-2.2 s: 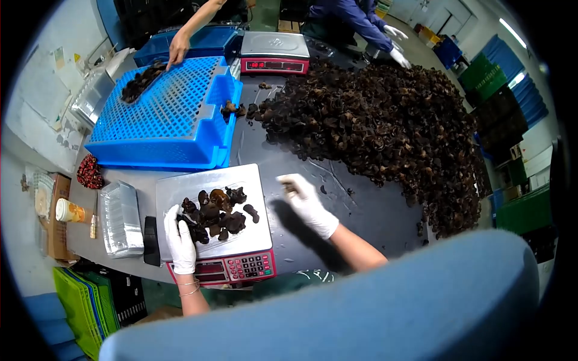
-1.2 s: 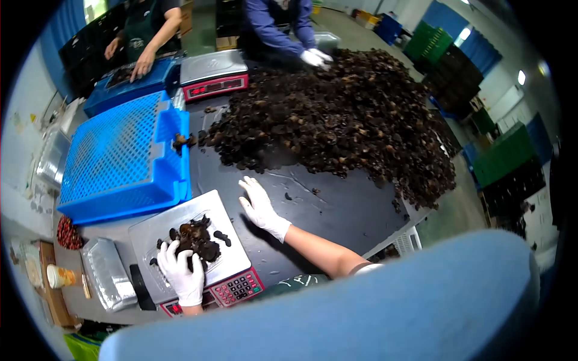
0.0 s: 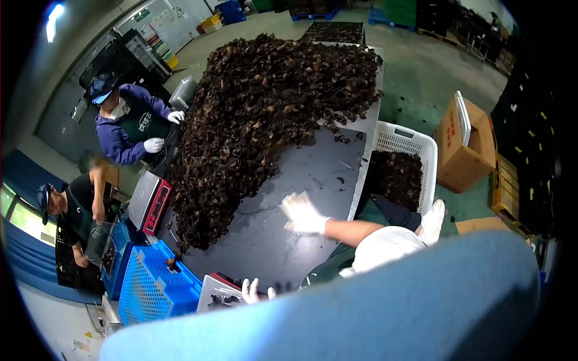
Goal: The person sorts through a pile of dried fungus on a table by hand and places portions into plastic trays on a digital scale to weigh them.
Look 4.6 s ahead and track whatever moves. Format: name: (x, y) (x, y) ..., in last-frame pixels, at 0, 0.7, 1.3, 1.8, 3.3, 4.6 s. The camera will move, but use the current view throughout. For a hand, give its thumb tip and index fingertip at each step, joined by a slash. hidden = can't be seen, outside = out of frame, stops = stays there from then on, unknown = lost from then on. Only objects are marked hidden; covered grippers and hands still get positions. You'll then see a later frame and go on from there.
large pile of dark fungus: (262, 113) (262, 113) (262, 113) (248, 114) (248, 127) (270, 97)
left hand: (268, 290)/(255, 281) (295, 273)/(284, 261) (295, 214)/(281, 207) (286, 193)/(274, 181) (300, 222)/(297, 211) (299, 182)/(292, 169)
right hand: (289, 226)/(285, 203) (303, 274)/(284, 264) (334, 166)/(334, 158) (297, 115)/(299, 111) (256, 139)/(259, 135) (276, 131)/(271, 127)

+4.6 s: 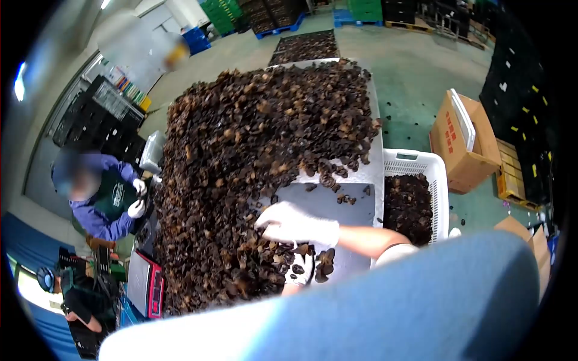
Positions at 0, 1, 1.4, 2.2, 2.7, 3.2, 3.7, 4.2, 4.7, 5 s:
large pile of dark fungus: (248, 167) (220, 201) (237, 181) (226, 193) (209, 203) (189, 259) (205, 297) (227, 300) stops
left hand: (304, 256)/(293, 242) (318, 246)/(304, 232) (317, 251)/(301, 236) (320, 254)/(304, 239) (319, 253)/(309, 242) (327, 261)/(324, 253) (301, 356)/(293, 345) (243, 353)/(233, 342) outside outside
right hand: (266, 232)/(258, 222) (257, 164)/(257, 149) (207, 280)/(186, 262) (272, 177)/(272, 164) (196, 259)/(183, 247) (207, 347)/(194, 341) (279, 280)/(273, 277) (309, 261)/(306, 257) outside (319, 341)/(311, 340)

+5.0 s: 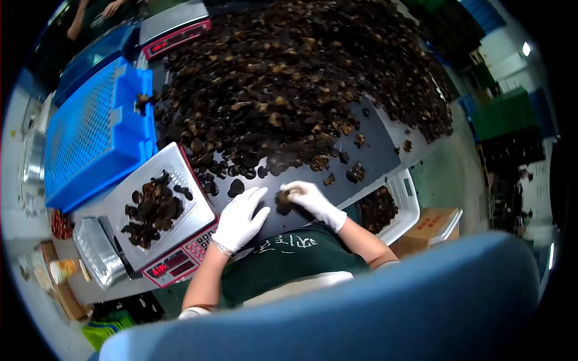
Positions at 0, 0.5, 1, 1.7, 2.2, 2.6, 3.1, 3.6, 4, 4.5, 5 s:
handful of dark fungus: (284, 200) (285, 192) (262, 194) (278, 200) (291, 206) (291, 206) (290, 207) (277, 210) (202, 214) (139, 224) hidden
left hand: (267, 211)/(264, 189) (284, 201)/(281, 186) (264, 199)/(258, 187) (288, 193)/(289, 174) (267, 202)/(264, 183) (252, 178)/(249, 163) (263, 224)/(252, 197) (272, 222)/(266, 198) (204, 222)/(196, 200) (139, 241)/(120, 220) (127, 234)/(109, 222)
right hand: (289, 197)/(282, 190) (292, 189)/(292, 174) (296, 176)/(295, 161) (327, 174)/(329, 157) (307, 206)/(304, 191) (303, 204)/(302, 186) (301, 220)/(301, 189) (284, 219)/(276, 195) (213, 215)/(198, 201) (178, 202)/(162, 187) (249, 213)/(243, 206)

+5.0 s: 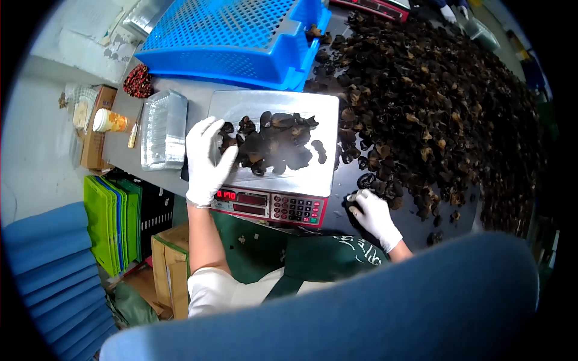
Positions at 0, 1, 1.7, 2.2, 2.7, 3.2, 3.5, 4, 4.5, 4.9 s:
clear plastic tray of fungus: (269, 143) (250, 59) outside stops
clear plastic tray: hidden hidden (163, 127) (167, 126) (270, 135) stops
handful of dark fungus: hidden hidden hidden (387, 190) (374, 186) (390, 205) (390, 205) (398, 210) (392, 213) (392, 213)
left hand: (232, 148)/(221, 123) (197, 77)/(195, 70) (171, 118)/(164, 119) (154, 125)/(156, 128) (264, 177)/(265, 157) (364, 207)/(374, 186) (366, 191)/(374, 167) (381, 215)/(392, 200) (362, 215)/(370, 190) (371, 204)/(381, 179)
right hand: (351, 210)/(352, 201) (304, 48)/(306, 38) (378, 137)/(370, 128) (415, 209)/(413, 200) (360, 191)/(368, 168) (407, 183)/(410, 176) (438, 238)/(437, 232) (394, 223)/(402, 210) (419, 187)/(424, 180) (436, 262)/(439, 260)

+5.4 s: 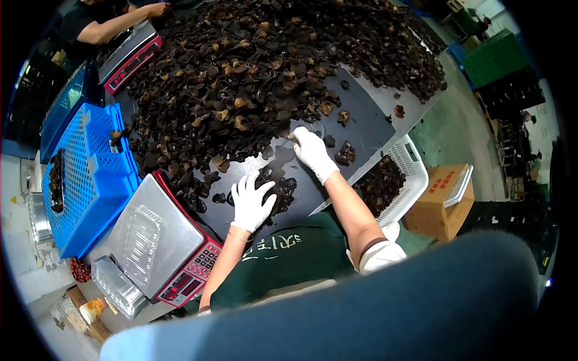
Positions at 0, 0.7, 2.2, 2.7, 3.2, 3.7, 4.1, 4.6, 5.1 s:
handful of dark fungus: (275, 190) (260, 195) (139, 254) (154, 237) (154, 237) (154, 237) (154, 237) hidden hidden
small clump of dark fungus: hidden hidden hidden hidden (214, 197) (232, 190) (180, 233) (136, 267) (137, 268)
left hand: (273, 198)/(270, 184) (251, 224)/(224, 176) (140, 267)/(118, 251) (146, 283)/(114, 260) (153, 276)/(123, 251) (217, 236)/(201, 210) (187, 241)/(169, 231) (144, 276)/(130, 271) (136, 300)/(124, 296)
right hand: (297, 144)/(293, 135) (288, 217)/(272, 168) (145, 257)/(122, 245) (148, 190)/(145, 182) (220, 205)/(212, 201) (237, 176)/(220, 182) (173, 233)/(160, 223) (137, 277)/(123, 269) (191, 192)/(182, 184)

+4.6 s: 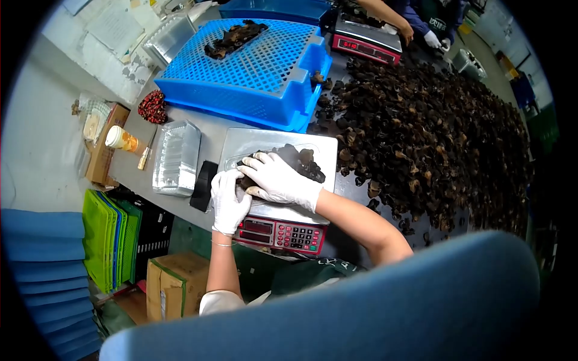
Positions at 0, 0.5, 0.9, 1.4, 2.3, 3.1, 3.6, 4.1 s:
left hand: (246, 193)/(242, 175) (207, 197)/(201, 180) (243, 178)/(239, 161) (216, 176)/(215, 169) (339, 248)/(345, 240) (341, 262)/(349, 251) (250, 188)/(247, 171) (248, 175)/(246, 154)
right hand: (247, 189)/(242, 169) (359, 190)/(358, 177) (356, 223)/(355, 216) (272, 188)/(262, 169) (392, 260)/(396, 262) (333, 214)/(329, 205) (338, 187)/(330, 175) (278, 187)/(271, 156)

